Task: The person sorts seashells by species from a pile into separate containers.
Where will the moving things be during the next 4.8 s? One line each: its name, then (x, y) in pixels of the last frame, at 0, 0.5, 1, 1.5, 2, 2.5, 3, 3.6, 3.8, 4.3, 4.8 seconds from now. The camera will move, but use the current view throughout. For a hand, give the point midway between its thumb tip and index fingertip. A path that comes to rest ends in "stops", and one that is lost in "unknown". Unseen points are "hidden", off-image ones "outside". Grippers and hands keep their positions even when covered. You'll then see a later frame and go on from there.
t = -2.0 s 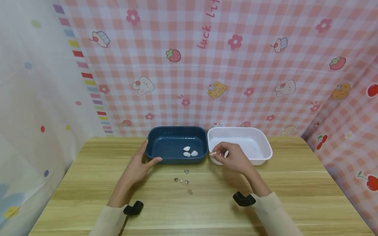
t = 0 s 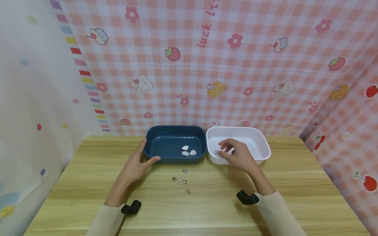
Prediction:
right hand: (216, 148) (209, 155) (202, 166) (193, 178) (187, 188) stops

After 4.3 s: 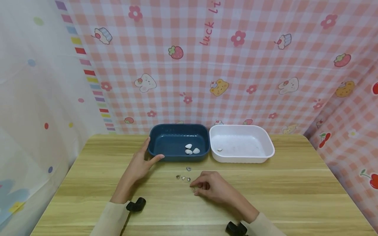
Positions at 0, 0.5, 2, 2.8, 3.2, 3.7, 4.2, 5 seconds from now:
small brown seashell: (193, 189) (193, 191) (204, 177) (222, 153) (227, 146) (230, 143) (228, 151) (228, 151)
right hand: (191, 186) (191, 188) (202, 175) (220, 152) (225, 145) (228, 143) (227, 143) (209, 154)

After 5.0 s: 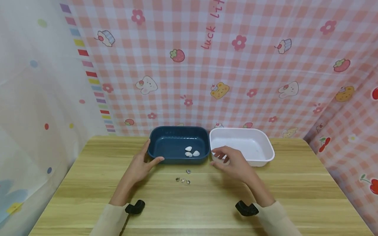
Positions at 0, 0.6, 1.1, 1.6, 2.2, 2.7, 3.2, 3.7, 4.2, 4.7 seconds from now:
small dark speckled seashell: (188, 182) (188, 182) (188, 182) (188, 182) (189, 182) (190, 181) (196, 175) (204, 165) (212, 157) (220, 151)
right hand: (209, 156) (198, 168) (190, 178) (188, 180) (188, 180) (189, 180) (196, 174) (202, 165) (211, 157) (218, 151)

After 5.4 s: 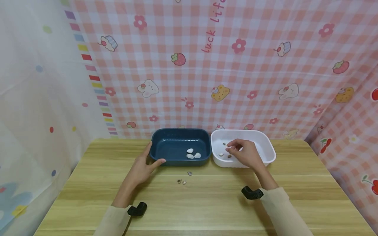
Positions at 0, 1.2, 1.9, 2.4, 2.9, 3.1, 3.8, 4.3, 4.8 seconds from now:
small gray seashell: (190, 174) (190, 174) (190, 174) (190, 174) (190, 176) (190, 176) (191, 177) (195, 173) (204, 165)
right hand: (225, 147) (201, 164) (193, 172) (190, 173) (189, 175) (189, 175) (191, 176) (196, 173) (203, 164)

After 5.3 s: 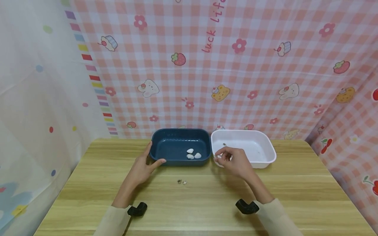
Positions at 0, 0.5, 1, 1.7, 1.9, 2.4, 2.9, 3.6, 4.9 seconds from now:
small gray seashell: (216, 157) (222, 151) (228, 146) stops
right hand: (213, 156) (221, 150) (226, 147) (227, 145) (227, 145) (224, 147) (216, 152) (203, 163) (185, 180)

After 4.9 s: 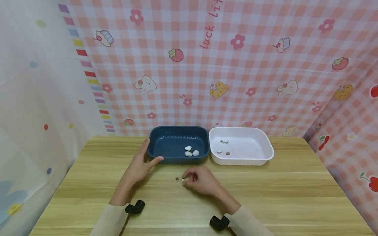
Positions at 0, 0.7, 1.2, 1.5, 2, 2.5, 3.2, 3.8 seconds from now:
small cream seashell: (182, 180) (183, 180) (185, 180) (188, 177) (195, 169) (204, 161) (218, 152) (224, 146)
right hand: (183, 178) (183, 178) (184, 179) (188, 176) (194, 168) (203, 159) (215, 151) (222, 146)

